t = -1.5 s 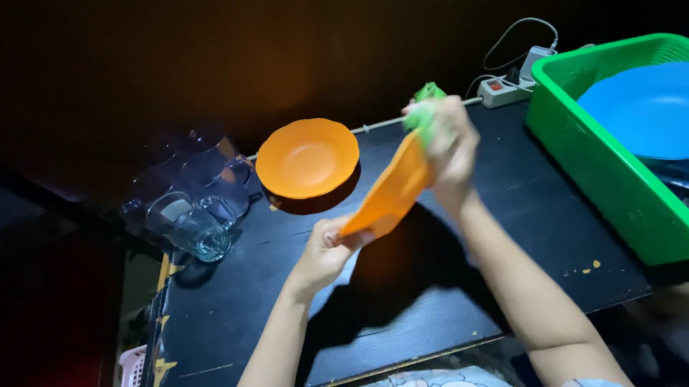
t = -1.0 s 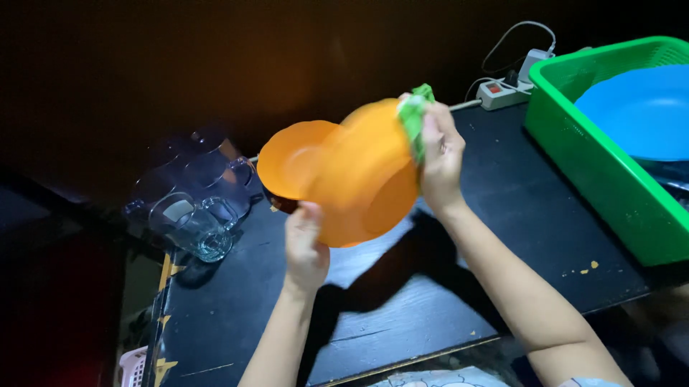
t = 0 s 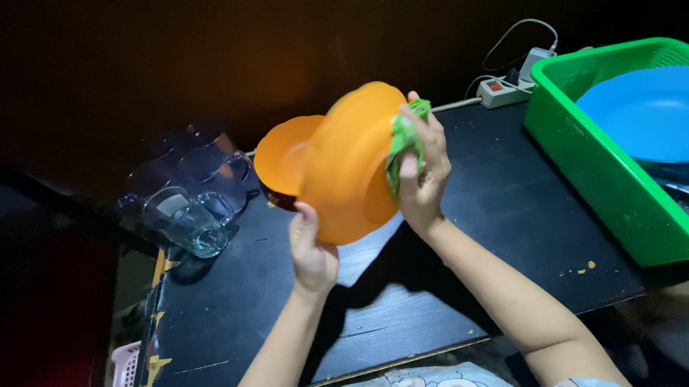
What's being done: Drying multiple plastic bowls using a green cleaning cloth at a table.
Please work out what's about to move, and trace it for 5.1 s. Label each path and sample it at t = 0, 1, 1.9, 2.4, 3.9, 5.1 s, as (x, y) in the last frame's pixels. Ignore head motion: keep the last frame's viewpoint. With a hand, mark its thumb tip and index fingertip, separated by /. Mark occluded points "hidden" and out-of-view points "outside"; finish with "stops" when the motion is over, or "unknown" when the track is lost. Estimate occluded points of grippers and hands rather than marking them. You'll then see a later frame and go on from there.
orange plastic bowl: (353, 163) (322, 148) (364, 152) (380, 156) (337, 174) (394, 196)
green cleaning cloth: (406, 140) (375, 165) (332, 198) (347, 215) (354, 150) (369, 161)
left hand: (299, 204)/(325, 184) (275, 201)/(295, 172) (287, 221)/(327, 204) (329, 239)/(348, 205) (279, 195)/(285, 170) (334, 194)/(340, 180)
right hand: (386, 167)/(384, 127) (378, 173)/(384, 138) (313, 227)/(301, 204) (380, 185)/(347, 188) (348, 182)/(337, 153) (354, 191)/(349, 161)

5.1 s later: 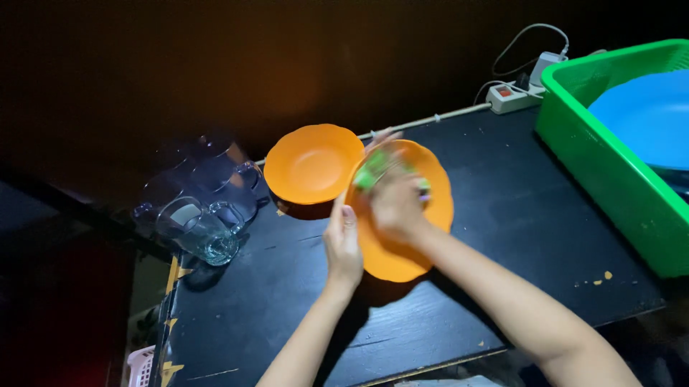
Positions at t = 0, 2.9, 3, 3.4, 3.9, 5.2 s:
orange plastic bowl: (399, 211) (272, 153) stops
green cleaning cloth: (377, 172) outside (666, 135) (404, 273) (339, 178) (352, 200)
blue plastic bowl: (650, 118) (685, 108) (648, 119) (385, 200) (361, 186) (327, 181)
left hand: (342, 206)/(348, 191) (358, 210)/(355, 189) (360, 210)/(357, 188) (335, 210)/(375, 193) (306, 207)/(334, 184) (290, 207)/(303, 186)
right hand: (362, 202)/(357, 172) (676, 164)/(669, 142) unknown

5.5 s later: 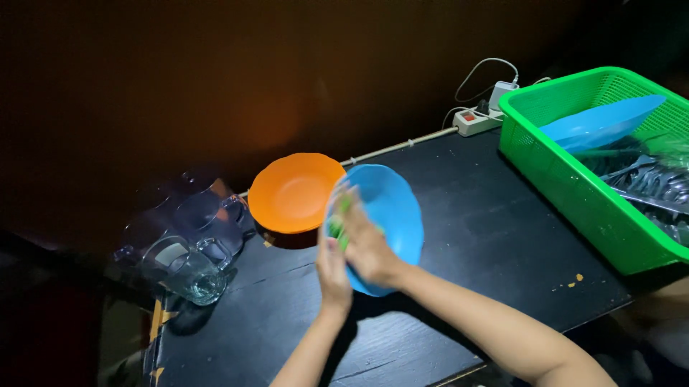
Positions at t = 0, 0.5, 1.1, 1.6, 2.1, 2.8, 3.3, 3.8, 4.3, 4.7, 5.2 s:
green cleaning cloth: (341, 220) (335, 229) (320, 237) (326, 235) (345, 211) (336, 230) (328, 233) (319, 248) (364, 189) (357, 180) (307, 240)
blue plastic bowl: (376, 228) (382, 217) (349, 220) (361, 222) (380, 233) (334, 209) (323, 205) (330, 204) (345, 210) (363, 226) (340, 215)
left hand: (333, 239)/(335, 210) (327, 247)/(332, 220) (302, 240)/(313, 218) (308, 239)/(321, 218) (328, 239)/(334, 214) (288, 239)/(297, 216) (278, 236)/(293, 217) (290, 233)/(308, 218) (305, 238)/(312, 213) (297, 232)/(314, 213) (278, 232)/(297, 213)
right hand: (346, 237)/(339, 199) (339, 251)/(339, 202) (331, 256)/(316, 218) (336, 253)/(328, 211) (351, 231)/(349, 185) (347, 250)/(328, 212) (342, 253)/(322, 216) (332, 274)/(310, 236) (364, 211)/(369, 168) (370, 176)/(357, 153) (324, 255)/(307, 229)

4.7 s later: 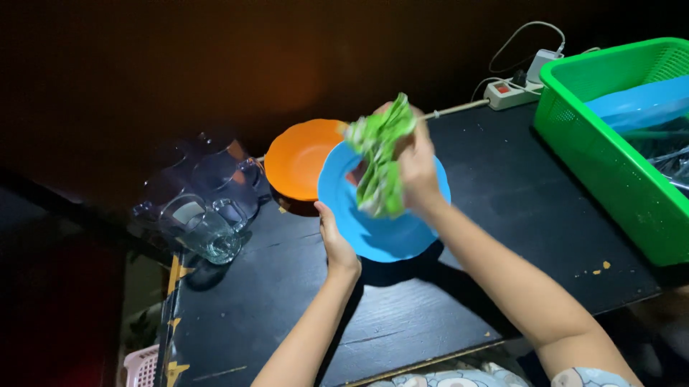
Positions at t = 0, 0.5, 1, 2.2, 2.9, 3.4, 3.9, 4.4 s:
green cleaning cloth: (380, 154) (323, 212) (338, 187) (464, 152) (394, 143) (427, 129) (452, 155) (433, 147)
blue plastic bowl: (382, 202) (359, 189) (391, 198) (389, 186) (396, 193) (394, 184) (425, 210) (375, 173)
left hand: (314, 204)/(332, 185) (294, 203)/(315, 184) (332, 200)/(344, 182) (342, 200)/(342, 190) (376, 210)/(383, 194) (374, 216)/(381, 197) (397, 242)/(404, 228) (325, 206)/(350, 191)
right hand: (393, 150)/(381, 124) (340, 229)/(324, 201) (347, 208)/(336, 173) (433, 157)/(436, 157) (395, 170)/(385, 136) (425, 156)/(421, 128) (453, 151)/(454, 161) (437, 161)/(435, 120)

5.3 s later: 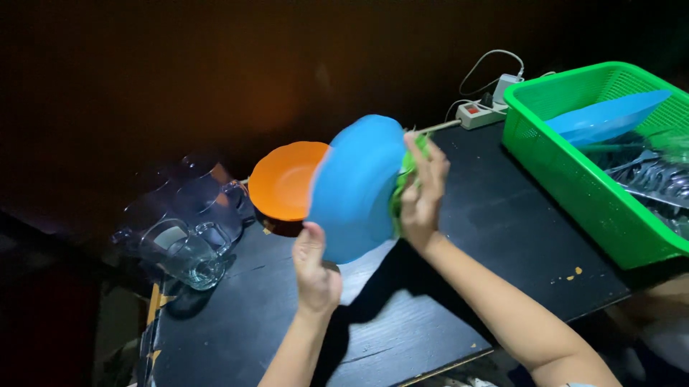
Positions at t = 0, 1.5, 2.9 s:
green cleaning cloth: (409, 175) (404, 183) (417, 192)
blue plastic bowl: (357, 189) (382, 225) (370, 201)
left hand: (310, 228)/(333, 214) (372, 254)/(376, 252) (321, 248)/(349, 254)
right hand: (400, 190)/(399, 147) (393, 191)/(383, 170) (407, 154)/(382, 163)

